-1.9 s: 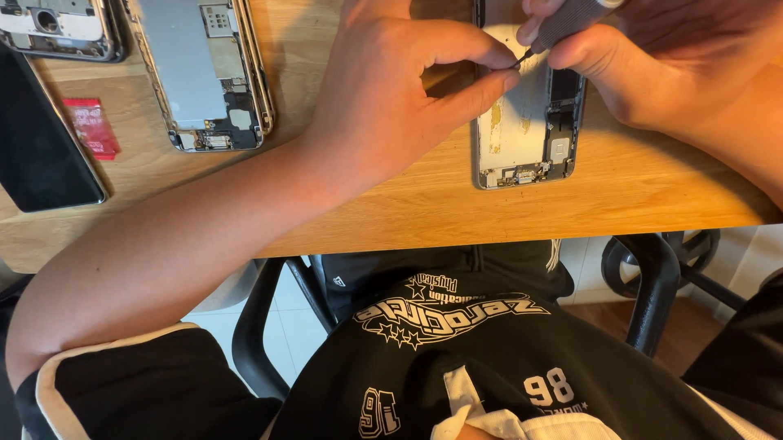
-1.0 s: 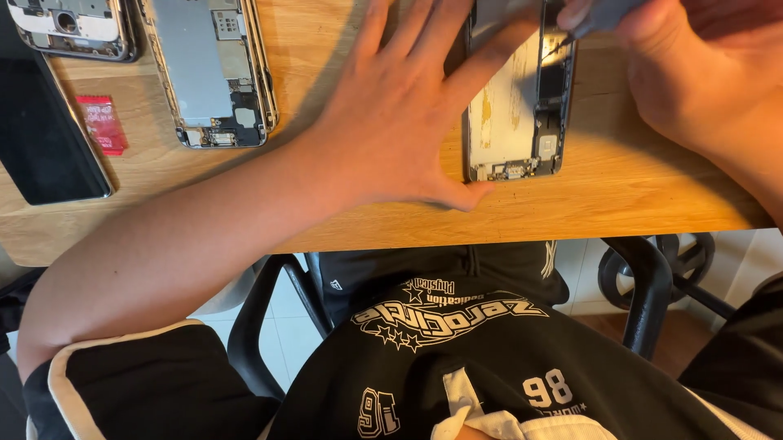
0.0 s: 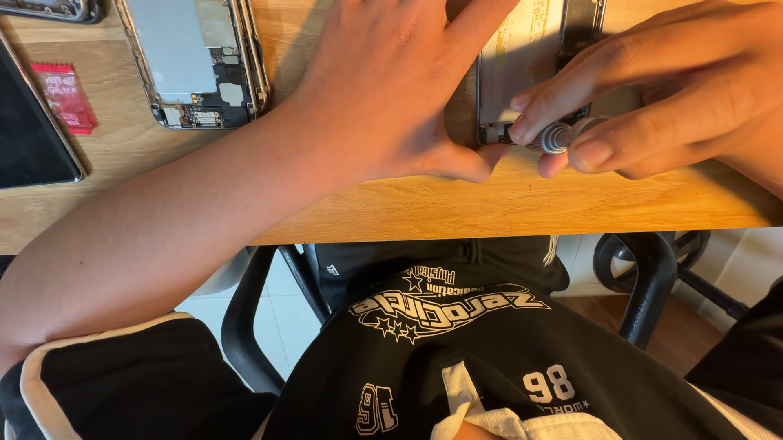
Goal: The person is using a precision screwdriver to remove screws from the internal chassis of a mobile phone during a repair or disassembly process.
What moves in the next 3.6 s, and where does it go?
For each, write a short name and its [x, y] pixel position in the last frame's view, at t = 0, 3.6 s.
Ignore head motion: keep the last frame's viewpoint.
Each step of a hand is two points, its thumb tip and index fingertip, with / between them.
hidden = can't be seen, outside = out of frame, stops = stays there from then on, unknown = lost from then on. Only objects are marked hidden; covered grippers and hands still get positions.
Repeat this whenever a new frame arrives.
gray precision screwdriver: [557, 137] outside
open gray phone chassis with adhesive residue: [540, 42] [545, 65]
left hand: [487, 167]/outside [540, 49]/[524, 34]
right hand: [569, 170]/[571, 156] outside

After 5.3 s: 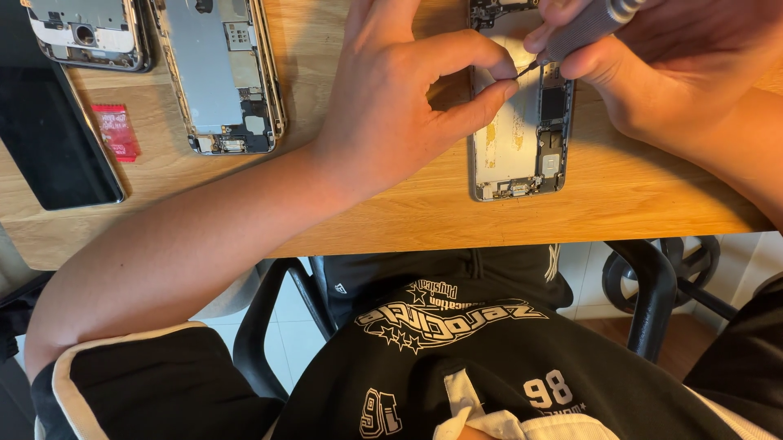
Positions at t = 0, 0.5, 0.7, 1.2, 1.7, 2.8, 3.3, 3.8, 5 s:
gray precision screwdriver: [590, 24] [622, 32] [635, 35] [669, 43] [642, 54] [634, 77] [620, 104] [618, 69] [544, 21]
left hand: [511, 79]/[500, 70] [514, 119]/[512, 26] [505, 97]/[515, 36] [508, 121]/[549, 71] [509, 117]/[552, 76] [514, 122]/[565, 70] [510, 117]/[557, 66] [512, 133]/[540, 27] [505, 135]/[473, 42]

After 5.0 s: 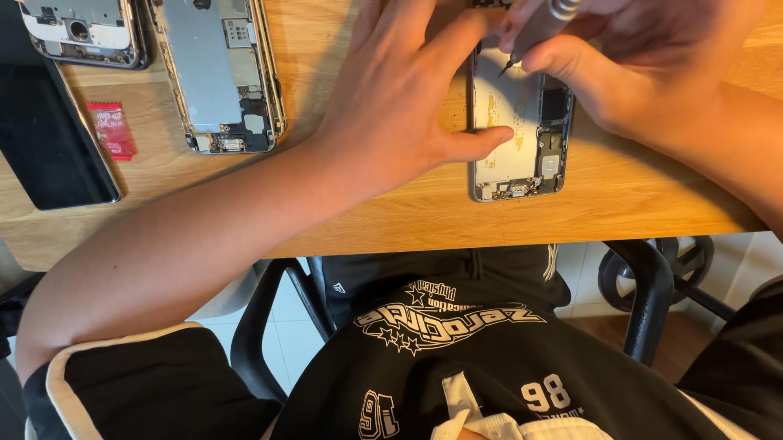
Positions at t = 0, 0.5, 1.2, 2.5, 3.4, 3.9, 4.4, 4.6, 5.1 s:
gray precision screwdriver: [551, 17] [580, 13] [588, 13] [607, 20] [619, 15] outside outside outside outside
open gray phone chassis with adhesive residue: [521, 98] [526, 96] [526, 96] [526, 96] [525, 97] [529, 90] [533, 117] stops
left hand: [508, 133]/[478, 38] [508, 83]/[505, 72] [510, 80]/[508, 68] [506, 83]/[505, 74] [504, 126]/outside [508, 137]/outside [517, 163]/[500, 10] stops
right hand: [536, 54]/[537, 35] [572, 29]/[586, 25] [565, 40]/[581, 27] [557, 49]/[582, 51] [581, 32]/[577, 25] unknown

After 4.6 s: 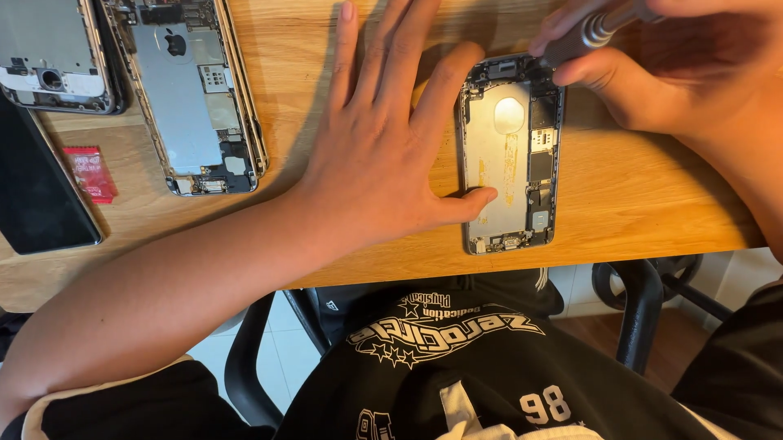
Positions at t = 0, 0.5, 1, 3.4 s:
gray precision screwdriver: [593, 32] [580, 41] [580, 54] [592, 59]
right hand: [562, 76]/[640, 6] [560, 85]/[632, 17] [591, 62]/[640, 21] [632, 61]/[657, 37]

